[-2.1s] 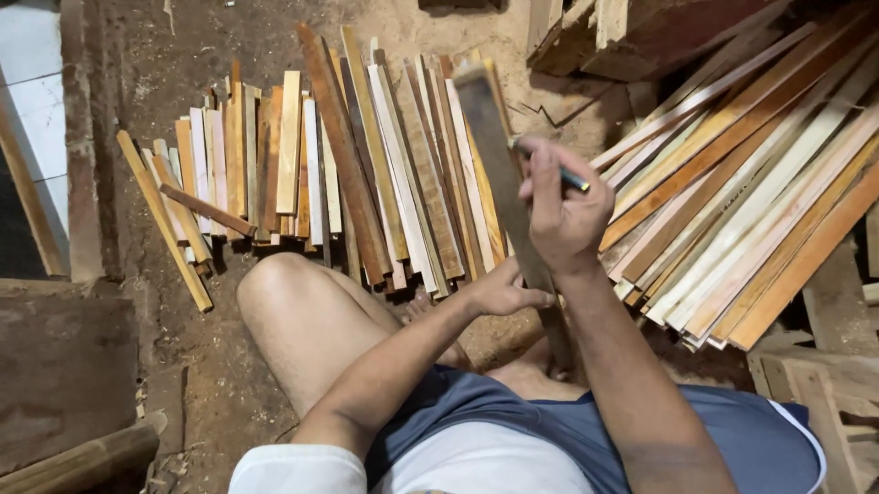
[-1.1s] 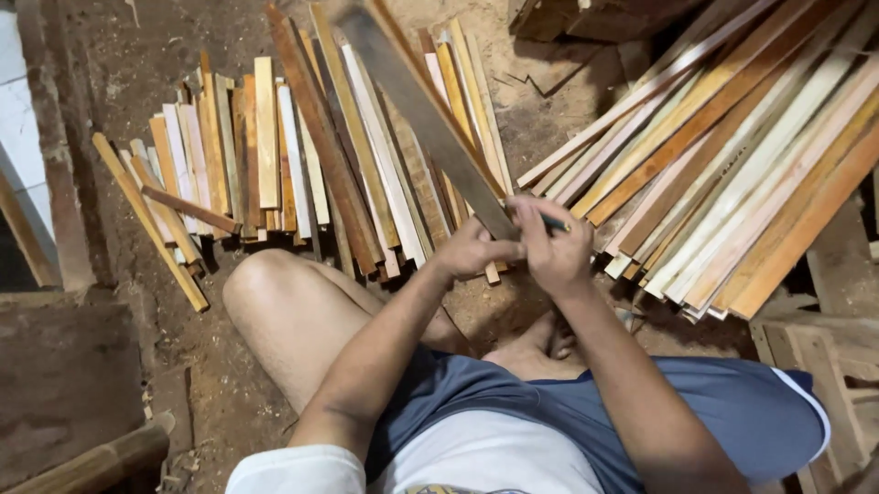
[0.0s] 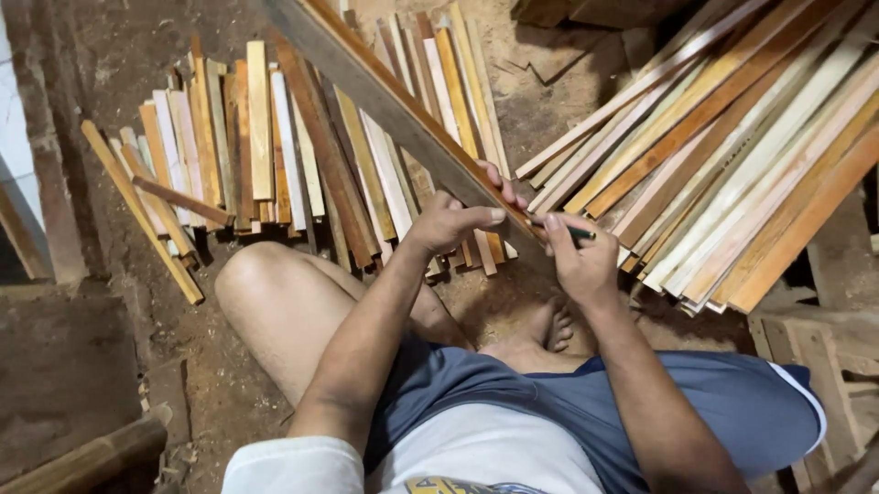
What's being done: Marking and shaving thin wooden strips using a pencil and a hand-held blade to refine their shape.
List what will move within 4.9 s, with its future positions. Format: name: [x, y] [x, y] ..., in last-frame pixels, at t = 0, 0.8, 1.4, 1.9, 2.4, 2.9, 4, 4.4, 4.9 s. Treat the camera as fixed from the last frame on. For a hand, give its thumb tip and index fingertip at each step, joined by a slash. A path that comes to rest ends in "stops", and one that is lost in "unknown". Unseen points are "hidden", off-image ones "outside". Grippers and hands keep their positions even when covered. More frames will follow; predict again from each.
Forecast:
dark green pencil: [566, 229] [605, 238] [583, 279] [565, 311] [734, 179] hidden hidden [541, 248] [555, 253]
grey-brown wooden template strip: [412, 134] [350, 113] [461, 166] [529, 185] [542, 177] [477, 139] [465, 156] [502, 129] [511, 134]
orange-brown wooden strip: [426, 121] [373, 96] [493, 178] [634, 165] [798, 97] [723, 166] stops
olive-brown wooden strip: hidden hidden hidden hidden hidden hidden [394, 131] [436, 149] [424, 148]
left hand: [508, 217]/[499, 183] [449, 168]/[434, 133] [468, 201]/[476, 171] [524, 283]/[549, 253] [532, 275]/[539, 251] [496, 196]/[491, 194] [427, 220]/[419, 215] [483, 221]/[479, 206] [478, 209]/[479, 168]
right hand: [548, 216]/[537, 218] [595, 233]/[590, 230] [534, 251]/[526, 246] [546, 297]/[563, 291] [690, 184]/[751, 166] [483, 270]/[501, 253] [489, 272]/[504, 254] [504, 249]/[524, 227] [510, 263]/[528, 240]

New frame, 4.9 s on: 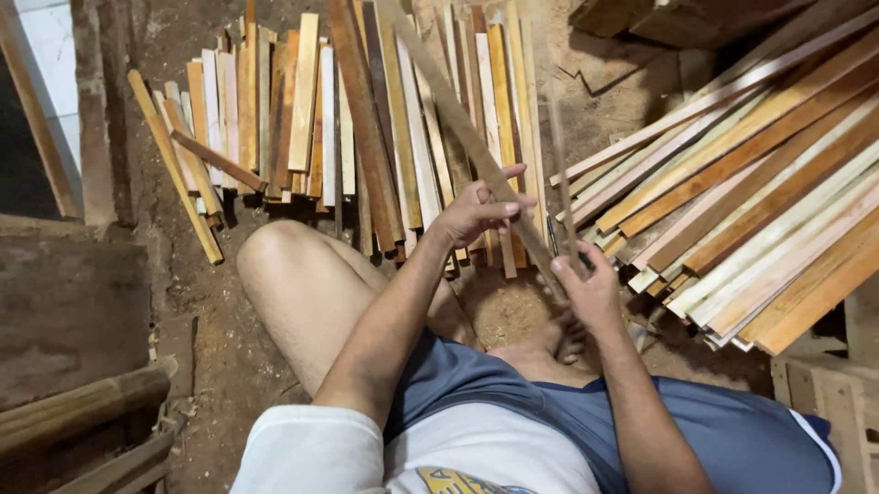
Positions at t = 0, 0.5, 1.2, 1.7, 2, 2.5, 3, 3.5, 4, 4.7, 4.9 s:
dark green pencil: [585, 262] [580, 262] [561, 269] [559, 270] [558, 268] [572, 222] [580, 236] [612, 266] [582, 277] [617, 232] [640, 140]
grey-brown wooden template strip: [558, 137] [541, 128] [468, 134] [469, 133] [467, 132] [508, 152] [493, 121] [492, 133] [488, 132] [519, 157] [558, 197]
olive-brown wooden strip: [470, 140] [460, 117] hidden hidden hidden [523, 150] [507, 112] [506, 126] [518, 138] [533, 154] [574, 192]
left hand: [516, 208]/[521, 167] [525, 215]/[519, 183] [543, 239]/[534, 205] [540, 236]/[533, 201] [536, 231]/[530, 196] [542, 264]/[555, 235] [556, 235]/[558, 193] [554, 229]/[550, 188] [548, 221]/[546, 181] [560, 264]/[565, 224] [572, 296]/[581, 277]
right hand: [538, 267]/[558, 245] [554, 254]/[576, 223] [538, 273]/[552, 252] [538, 273]/[552, 251] [530, 271]/[548, 245] [564, 201]/[550, 198] [574, 222]/[562, 217] [605, 244]/[595, 234] [565, 276]/[573, 255] [626, 216]/[606, 200] [657, 123]/[624, 101]

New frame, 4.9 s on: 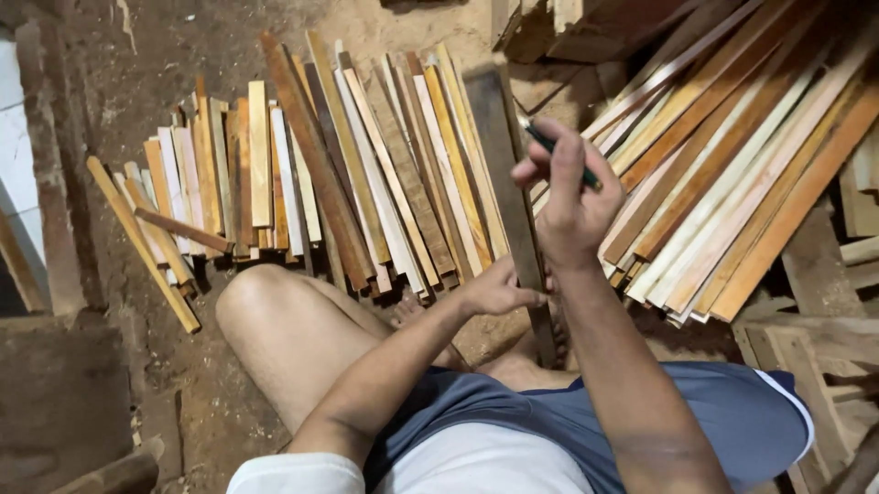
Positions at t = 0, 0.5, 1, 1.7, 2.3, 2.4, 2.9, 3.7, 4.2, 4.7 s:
dark green pencil: [560, 154] [558, 178] [547, 241] [549, 239] [575, 256] [594, 268] [527, 162] [561, 273] [623, 232] [681, 194]
grey-brown wooden template strip: [514, 213] [509, 205] [461, 163] [414, 150] [383, 138] [382, 142] [487, 196] [467, 180] [476, 189] [550, 214]
olive-brown wooden strip: [527, 206] [523, 199] [475, 156] [426, 137] [394, 125] [393, 131] [503, 185] [475, 175] [584, 217] [718, 124]
left hand: [543, 303]/[548, 284] [535, 293]/[539, 281] [526, 264]/[527, 231] [507, 229]/[493, 193] [479, 210]/[462, 174] [466, 201]/[447, 166] [537, 293]/[546, 266] [508, 228]/[506, 172] [507, 255]/[519, 219] [550, 293]/[557, 256]
right hand: [570, 138]/[542, 122] [557, 149]/[532, 151] [533, 227]/[522, 234] [536, 226]/[527, 227] [561, 243]/[553, 245] [584, 258]/[575, 262] [513, 136]/[493, 140] [537, 265]/[537, 253] [554, 300]/[543, 308] [640, 198]/[692, 179]

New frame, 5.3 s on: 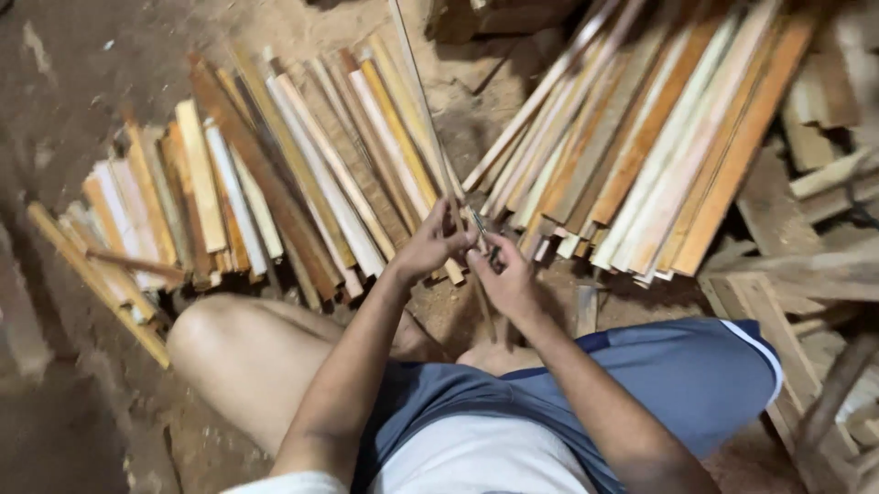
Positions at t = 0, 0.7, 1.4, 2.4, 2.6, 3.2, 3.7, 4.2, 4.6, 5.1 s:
dark green pencil: hidden hidden hidden hidden hidden [506, 239] [503, 262] [507, 263] [488, 277] [489, 282]
grey-brown wooden template strip: [445, 165] [410, 169] [449, 148] [451, 123] [442, 131] [446, 128] [410, 155] [403, 159] [336, 193] [345, 196]
thin yellow wooden strip: hidden hidden hidden [405, 125] [410, 121] [424, 140] [325, 189] [330, 198] [342, 180] [350, 187]
wide mottled brown wooden strip: [350, 162] [342, 157] [308, 159] [306, 178] stops
left hand: [473, 236]/[463, 202] [413, 247]/[387, 245] [369, 226]/[348, 218] [467, 221]/[449, 232] [472, 220]/[453, 224] [473, 220]/[467, 210] [319, 186]/[357, 187] [415, 234]/[412, 228] [448, 258]/[434, 232] [437, 251]/[423, 223]
right hand: [470, 254]/[485, 237] [453, 277]/[469, 262] [472, 252]/[486, 238] [475, 243]/[491, 228] [472, 245]/[490, 230] [476, 241]/[494, 222] [476, 277]/[481, 254] [481, 277]/[489, 247] [465, 290]/[471, 264] [467, 291]/[472, 265]

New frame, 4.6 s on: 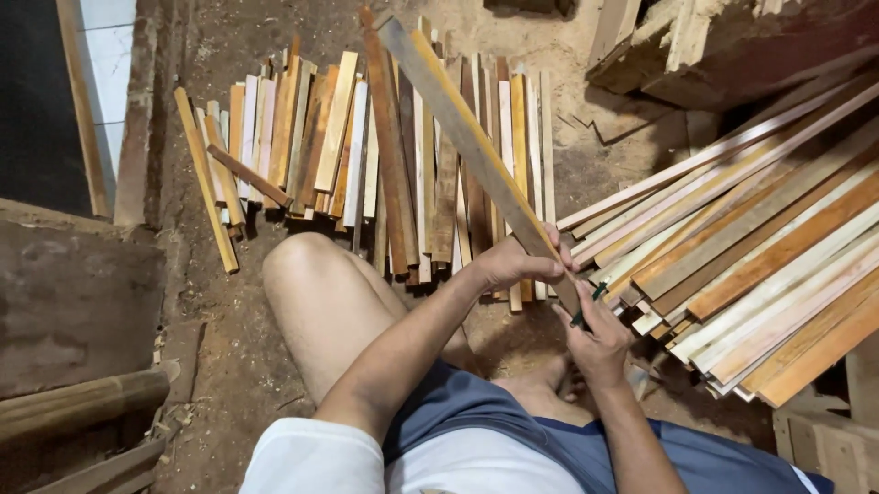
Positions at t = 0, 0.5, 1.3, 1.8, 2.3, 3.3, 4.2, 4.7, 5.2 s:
dark green pencil: [588, 305] [591, 310] [616, 246] [607, 285] [631, 288] [628, 291] [636, 223] [612, 237] [628, 176]
grey-brown wooden template strip: [483, 167] [491, 174] [519, 163] [492, 148] [462, 127] [511, 152] [564, 236] [557, 223] [572, 248]
thin yellow wooden strip: [494, 158] [501, 167] [535, 159] [506, 139] [476, 118] [524, 143] [579, 230] [574, 220] [589, 243]
left hand: [564, 270]/[560, 241] [557, 259]/[555, 229] [571, 288]/[584, 260] [560, 250]/[564, 219] [541, 216]/[534, 181] [578, 254]/[579, 221] [586, 295]/[599, 271] [583, 297]/[597, 284] [585, 316]/[601, 298]
right hand: [557, 307]/[578, 286] [561, 308]/[581, 287] [608, 225]/[587, 224] [601, 275]/[590, 273] [621, 277]/[613, 275] [624, 278]/[611, 277] [639, 204]/[627, 188] [601, 217]/[587, 214] [623, 156]/[600, 151]

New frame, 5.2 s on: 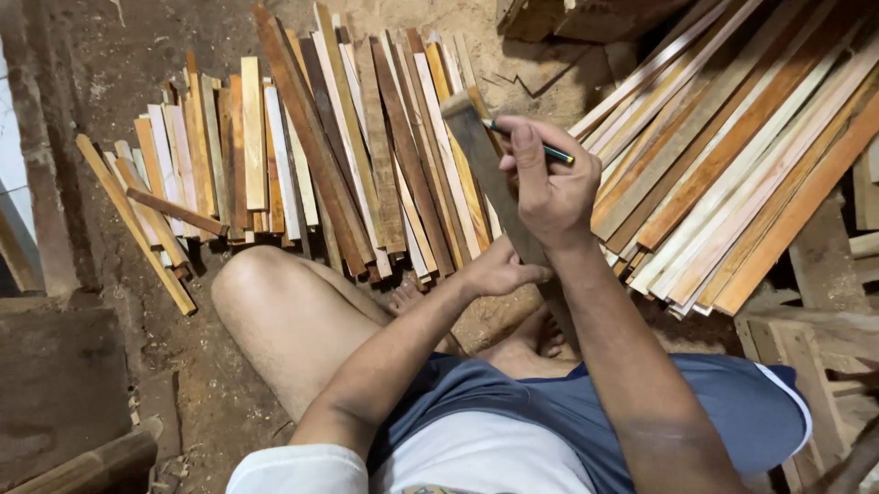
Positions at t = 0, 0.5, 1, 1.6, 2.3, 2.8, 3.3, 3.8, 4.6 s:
dark green pencil: [529, 141] [591, 250] hidden hidden hidden hidden hidden hidden [521, 252]
grey-brown wooden template strip: [514, 220] [441, 150] [460, 160] [562, 199] [525, 167] [454, 157] [462, 158] [482, 150] [435, 145]
thin yellow wooden strip: [529, 211] [451, 137] [472, 151] [698, 137] hidden hidden hidden hidden hidden
wide mottled brown wooden strip: [379, 145] [379, 145] [379, 145] [379, 145] [379, 145] [385, 128] [380, 124] hidden hidden
pale cream wooden strip: hidden hidden hidden hidden hidden hidden [367, 132] [462, 146] [399, 116]
left hand: [540, 282]/[551, 262] [510, 207]/[504, 174] [473, 174]/[478, 132] [550, 293]/[569, 274] [537, 240]/[539, 219] [428, 188]/[405, 185] [418, 214]/[400, 207] [490, 233]/[484, 220] [496, 230]/[489, 205]
right hand: [519, 123]/[499, 123] [584, 241]/[571, 239] [542, 258]/[538, 252] [602, 257]/[627, 251] [601, 209]/[603, 211] [477, 271]/[491, 260] [482, 271]/[496, 258] [483, 263]/[505, 245] [496, 266]/[511, 237]

